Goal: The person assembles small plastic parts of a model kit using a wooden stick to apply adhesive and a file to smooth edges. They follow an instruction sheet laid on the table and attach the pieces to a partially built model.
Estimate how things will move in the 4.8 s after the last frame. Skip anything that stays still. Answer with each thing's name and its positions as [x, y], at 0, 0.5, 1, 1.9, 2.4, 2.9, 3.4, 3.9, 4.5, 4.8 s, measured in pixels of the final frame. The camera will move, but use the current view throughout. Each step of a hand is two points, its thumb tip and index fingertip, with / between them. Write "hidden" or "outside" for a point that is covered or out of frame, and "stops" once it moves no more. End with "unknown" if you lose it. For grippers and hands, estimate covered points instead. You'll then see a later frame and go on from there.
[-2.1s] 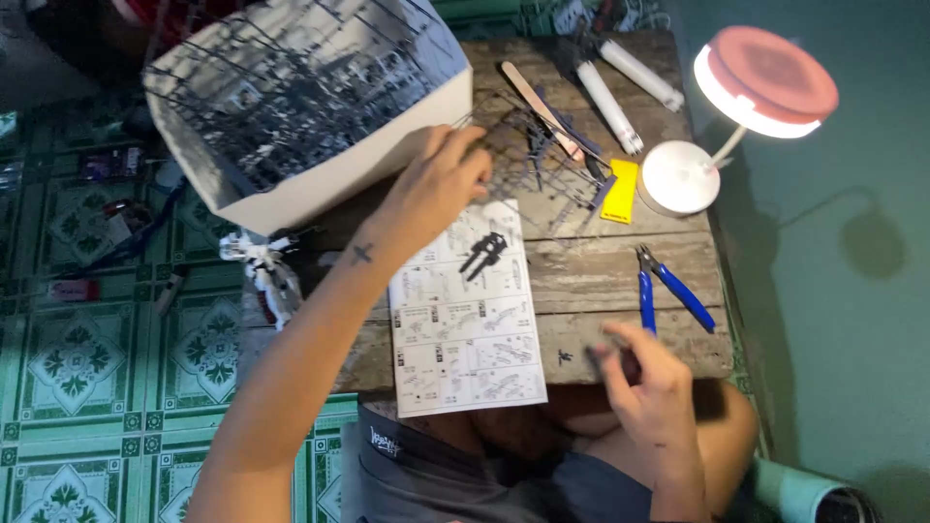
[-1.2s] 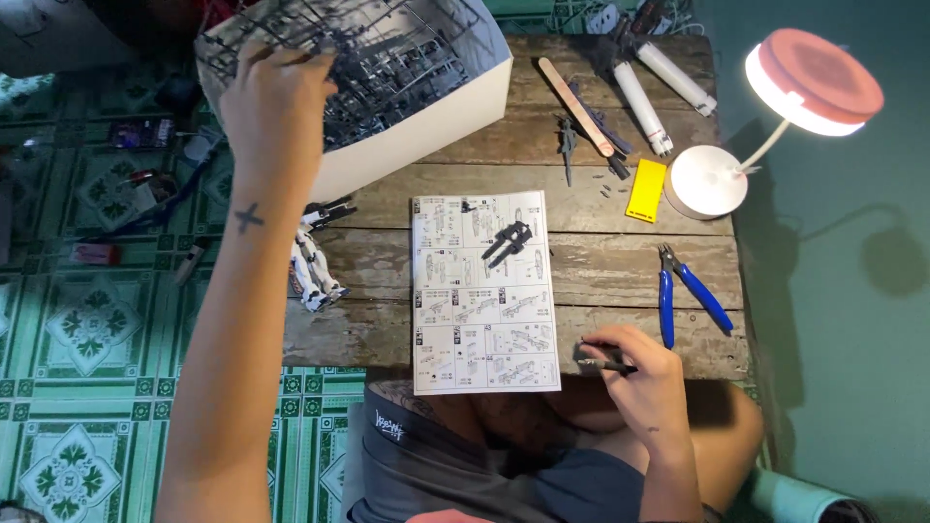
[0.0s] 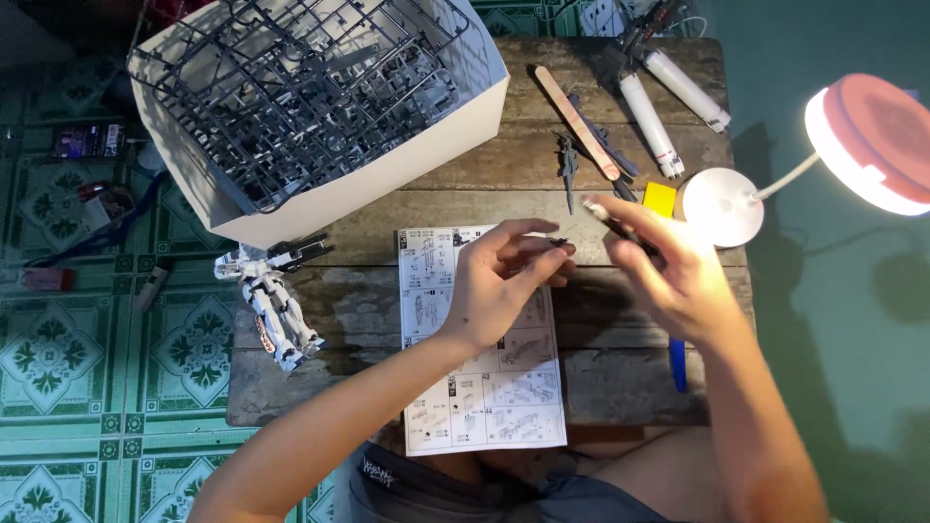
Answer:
black-handled hobby knife: [622, 230] [586, 234] [589, 242] [582, 240] [575, 243] [583, 242] [577, 230] [569, 246] stops
tiny dark grey model part: [558, 243] [522, 229] [534, 225] [531, 226] [510, 204] [536, 211] [510, 201] [534, 218] stops
left hand: [561, 251]/[558, 231] [528, 248]/[524, 244] [542, 257]/[537, 257] [538, 261]/[536, 258] [513, 236]/[507, 226] [527, 238]/[533, 234] [513, 226]/[516, 216] [540, 241]/[539, 244] [535, 244]/[539, 245] [534, 247]/[540, 247]
right hand: [611, 245]/[595, 203] [577, 232]/[561, 215] [557, 249]/[540, 240] [553, 245]/[539, 235] [558, 243]/[545, 233] [554, 241]/[547, 234] [568, 224]/[556, 217] [557, 245]/[543, 232] stops

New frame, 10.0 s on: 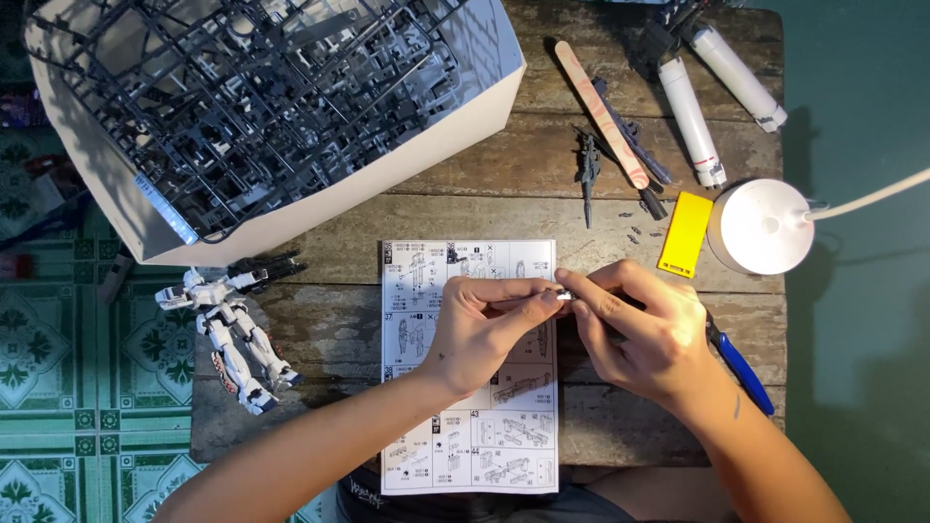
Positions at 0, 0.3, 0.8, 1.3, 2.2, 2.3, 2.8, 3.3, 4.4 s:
black-handled hobby knife: [596, 295] [596, 294] [594, 291] [590, 291] [587, 297] [588, 296] [613, 303] [618, 291] [620, 275]
tiny dark grey model part: [559, 292] [559, 289] [555, 288] [551, 290] [551, 294] [555, 292] [558, 288] [564, 295] [551, 272]
left hand: [553, 298]/[558, 293] [556, 296]/[562, 289] [559, 296]/[563, 285] [558, 292]/[561, 290] [554, 294]/[560, 289] [558, 292]/[562, 288] [559, 298]/[556, 284] [553, 288]/[562, 281] [545, 278]/[552, 266]
right hand: [585, 294]/[559, 274] [585, 295]/[561, 274] [583, 293]/[558, 274] [581, 291]/[557, 275] [577, 296]/[551, 279] [579, 295]/[554, 276] [572, 286]/[568, 290] [577, 287]/[581, 298] [608, 268]/[610, 257]

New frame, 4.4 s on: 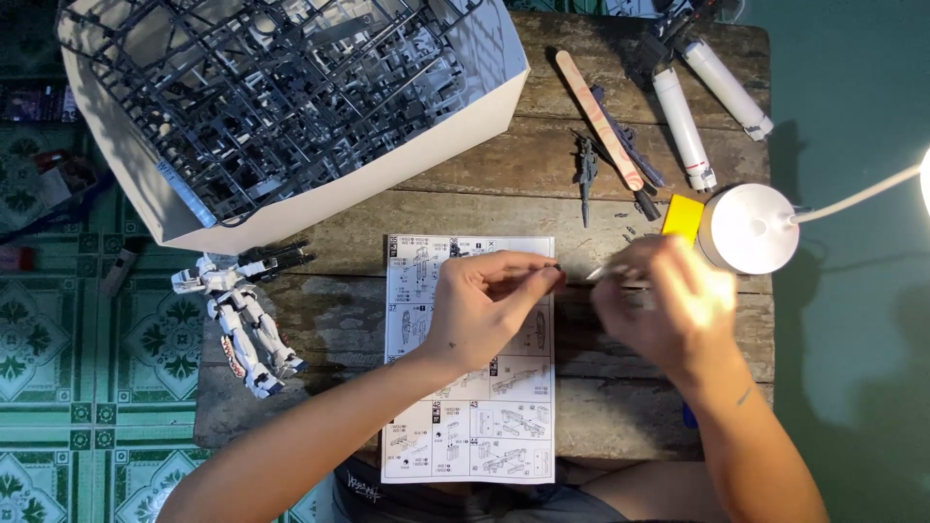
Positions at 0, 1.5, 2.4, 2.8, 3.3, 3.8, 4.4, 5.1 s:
black-handled hobby knife: [622, 273] [618, 292] [605, 300] [605, 296] [633, 243] [619, 283] [612, 285] [591, 300]
tiny dark grey model part: [557, 267] [570, 280] [562, 280] [558, 275] [560, 270] [568, 287] [569, 283] [550, 286]
left hand: [551, 273]/[557, 262] [558, 273]/[571, 268] [555, 291]/[555, 290] [550, 281]/[554, 281] [560, 283]/[548, 274] [561, 292]/[561, 286] [557, 277]/[566, 270] [539, 261]/[549, 283]
right hand: [610, 266]/[612, 255] [585, 275]/[579, 280] [586, 267]/[579, 278] [579, 272]/[580, 269] [615, 235]/[615, 237] [578, 282]/[578, 285] [584, 265]/[574, 272] [566, 282]/[561, 281]

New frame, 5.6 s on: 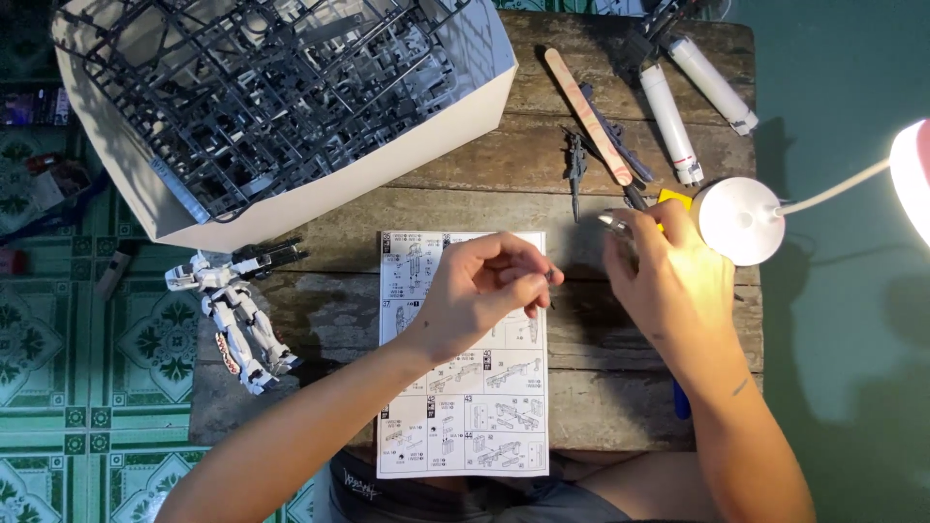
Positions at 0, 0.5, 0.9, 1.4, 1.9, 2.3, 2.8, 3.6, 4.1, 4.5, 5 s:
black-handled hobby knife: [628, 230] [615, 291] [612, 289] [611, 288] [610, 289] [611, 289] [611, 290] [611, 291] [610, 291] [633, 289] [613, 321]
left hand: [542, 278]/[546, 274] [551, 296]/[555, 278] [554, 301]/[558, 290] [546, 303]/[555, 300] [549, 305]/[555, 302] [548, 307]/[553, 305] [550, 306]/[556, 304] [548, 307]/[553, 304] [548, 309]/[550, 306] [550, 307]/[555, 302] [544, 296]/[553, 290]
right hand: [617, 235]/[624, 214] [583, 290]/[567, 264] [576, 288]/[563, 265] [577, 293]/[563, 268] [579, 295]/[561, 271] [579, 294]/[562, 273] [579, 294]/[559, 272] [577, 295]/[558, 271] [577, 296]/[560, 273] [600, 297]/[584, 265] [582, 339]/[562, 304]

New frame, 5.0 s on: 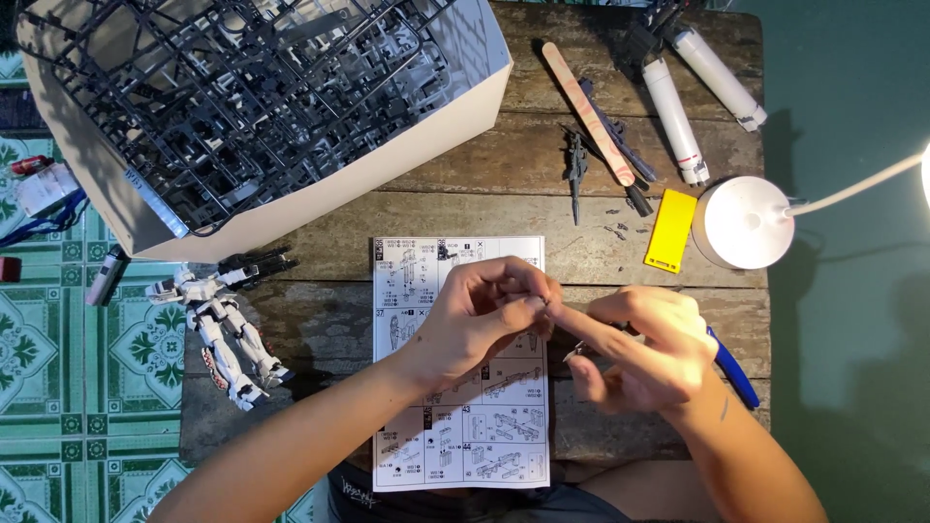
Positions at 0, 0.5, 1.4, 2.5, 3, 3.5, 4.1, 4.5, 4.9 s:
black-handled hobby knife: [610, 334] [629, 319] [618, 317] [619, 321] [618, 321] [615, 321] [631, 312] [621, 329] [621, 331]
tiny dark grey model part: [545, 304] [555, 319] [558, 325] [561, 327] [561, 327] [560, 327] [553, 324] [552, 329] [555, 333]
left hand: [539, 303]/[548, 296] [547, 320]/[557, 309] [543, 329]/[541, 319] [545, 333]/[545, 323] [546, 333]/[547, 323] [544, 335]/[545, 325] [544, 336]/[536, 324] [545, 342]/[534, 324] [541, 355]/[536, 335]
right hand: [576, 353]/[557, 314] [586, 329]/[579, 299] [572, 328]/[561, 299] [576, 329]/[562, 302] [575, 329]/[560, 304] [574, 330]/[560, 306] [587, 316]/[578, 286] [574, 330]/[563, 312] [569, 329]/[566, 310]

